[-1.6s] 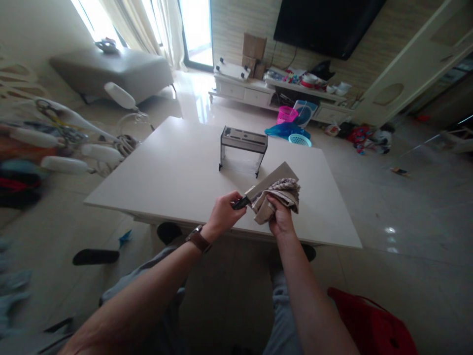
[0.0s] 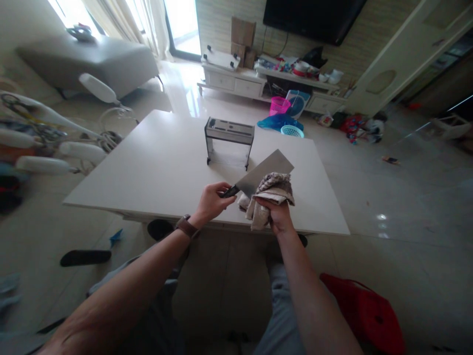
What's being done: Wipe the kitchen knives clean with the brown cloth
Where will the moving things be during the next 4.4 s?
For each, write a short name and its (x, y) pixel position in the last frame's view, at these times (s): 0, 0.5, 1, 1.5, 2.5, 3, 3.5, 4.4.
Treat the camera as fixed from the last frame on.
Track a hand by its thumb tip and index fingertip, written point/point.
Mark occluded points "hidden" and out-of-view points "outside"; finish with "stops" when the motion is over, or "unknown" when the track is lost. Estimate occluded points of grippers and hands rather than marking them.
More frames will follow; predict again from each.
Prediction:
steel cleaver with black handle: (262, 172) (261, 169) (265, 165) (273, 173) (246, 188) (243, 187) (272, 167) (262, 157)
brown and beige cloth: (270, 194) (263, 191) (263, 191) (273, 195) (273, 192) (273, 190) (271, 191) (300, 191)
left hand: (237, 197)/(234, 193) (237, 199)/(235, 195) (243, 197)/(240, 193) (246, 198)/(245, 194) (220, 203)/(219, 199) (219, 201)/(219, 196) (249, 195)/(246, 191) (250, 189)/(243, 190)
right hand: (256, 198)/(264, 190) (248, 190)/(256, 187) (249, 190)/(256, 186) (258, 194)/(266, 190) (262, 188)/(268, 186) (265, 184)/(267, 183) (261, 187)/(264, 186) (295, 187)/(299, 185)

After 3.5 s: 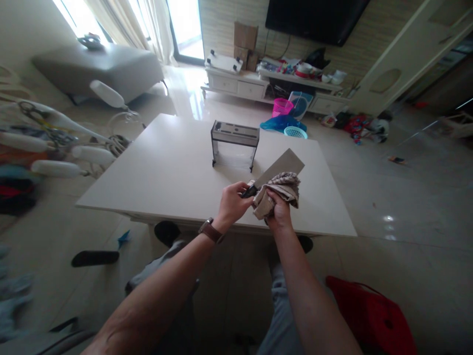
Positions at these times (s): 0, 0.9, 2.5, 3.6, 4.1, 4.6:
steel cleaver with black handle: (279, 169) (269, 159) (231, 146) (267, 159) (284, 162) (297, 155)
brown and beige cloth: (278, 192) (307, 192) (262, 186) hidden hidden (248, 190)
left hand: (256, 197)/(253, 193) (257, 190)/(250, 191) (246, 186)/(241, 176) (264, 203)/(251, 189) (269, 207)/(252, 193) (242, 186)/(239, 183)
right hand: (267, 189)/(270, 187) (301, 189)/(306, 186) (286, 189)/(283, 191) (247, 195)/(251, 193) (257, 191)/(263, 191) (277, 188)/(281, 189)

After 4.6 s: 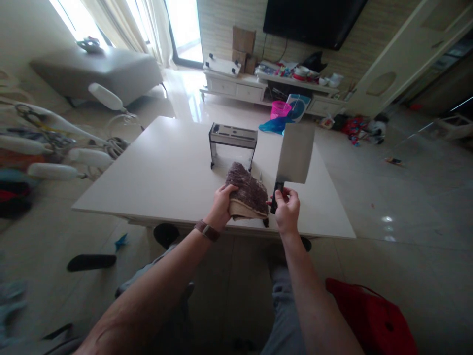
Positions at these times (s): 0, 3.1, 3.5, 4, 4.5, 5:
steel cleaver with black handle: (294, 158) (238, 171) (244, 166) stops
brown and beige cloth: (246, 192) hidden (238, 188) stops
right hand: (275, 191)/(279, 191) (238, 210)/(237, 213) (247, 212)/(241, 205) (246, 207)/(242, 209) stops

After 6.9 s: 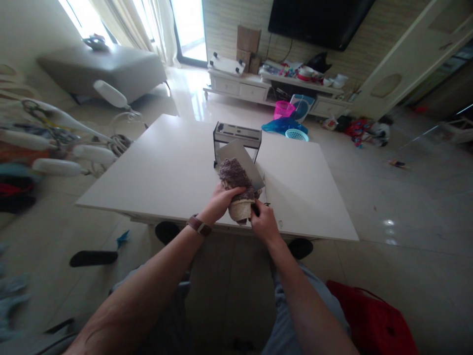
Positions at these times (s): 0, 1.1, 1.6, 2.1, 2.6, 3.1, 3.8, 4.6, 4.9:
steel cleaver with black handle: (246, 166) (238, 181) (245, 169) (245, 167) (246, 166) (251, 167) (249, 165) (246, 169) (245, 172)
brown and beige cloth: (237, 186) (212, 174) (236, 184) (238, 187) (239, 187) (241, 189) (242, 189) (239, 189) (231, 181)
left hand: (247, 188)/(241, 178) (217, 167)/(216, 166) (244, 181)/(241, 176) (248, 189)/(245, 179) (251, 191)/(244, 178) (250, 195)/(245, 182) (253, 192)/(247, 179) (250, 189)/(244, 179) (241, 177)/(234, 171)
right hand: (248, 208)/(244, 208) (241, 214)/(241, 217) (247, 212)/(243, 210) (248, 213)/(241, 205) (248, 213)/(242, 205) (252, 208)/(248, 208) (250, 208)/(245, 205) (252, 210)/(246, 209) (247, 208)/(246, 211)

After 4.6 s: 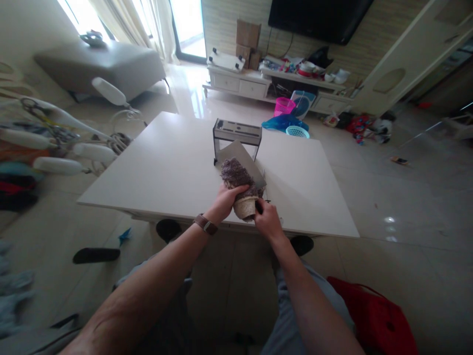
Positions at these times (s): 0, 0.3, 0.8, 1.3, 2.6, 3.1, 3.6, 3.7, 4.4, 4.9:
steel cleaver with black handle: (246, 166) (245, 168) (240, 182) (233, 179) (241, 174) (239, 172) (240, 168) (241, 168) (241, 164) (244, 166)
brown and beige cloth: (239, 185) (231, 177) (209, 170) (199, 164) (215, 170) (218, 171) (222, 172) (222, 173) (233, 181) (237, 182)
left hand: (250, 185)/(244, 176) (241, 174)/(234, 167) (216, 166)/(210, 163) (203, 157)/(204, 155) (223, 166)/(221, 163) unknown
right hand: (252, 207)/(247, 205) (247, 205)/(246, 208) (245, 213)/(248, 219) (239, 211)/(241, 216) (243, 213)/(245, 215) (248, 212)/(247, 206) stops

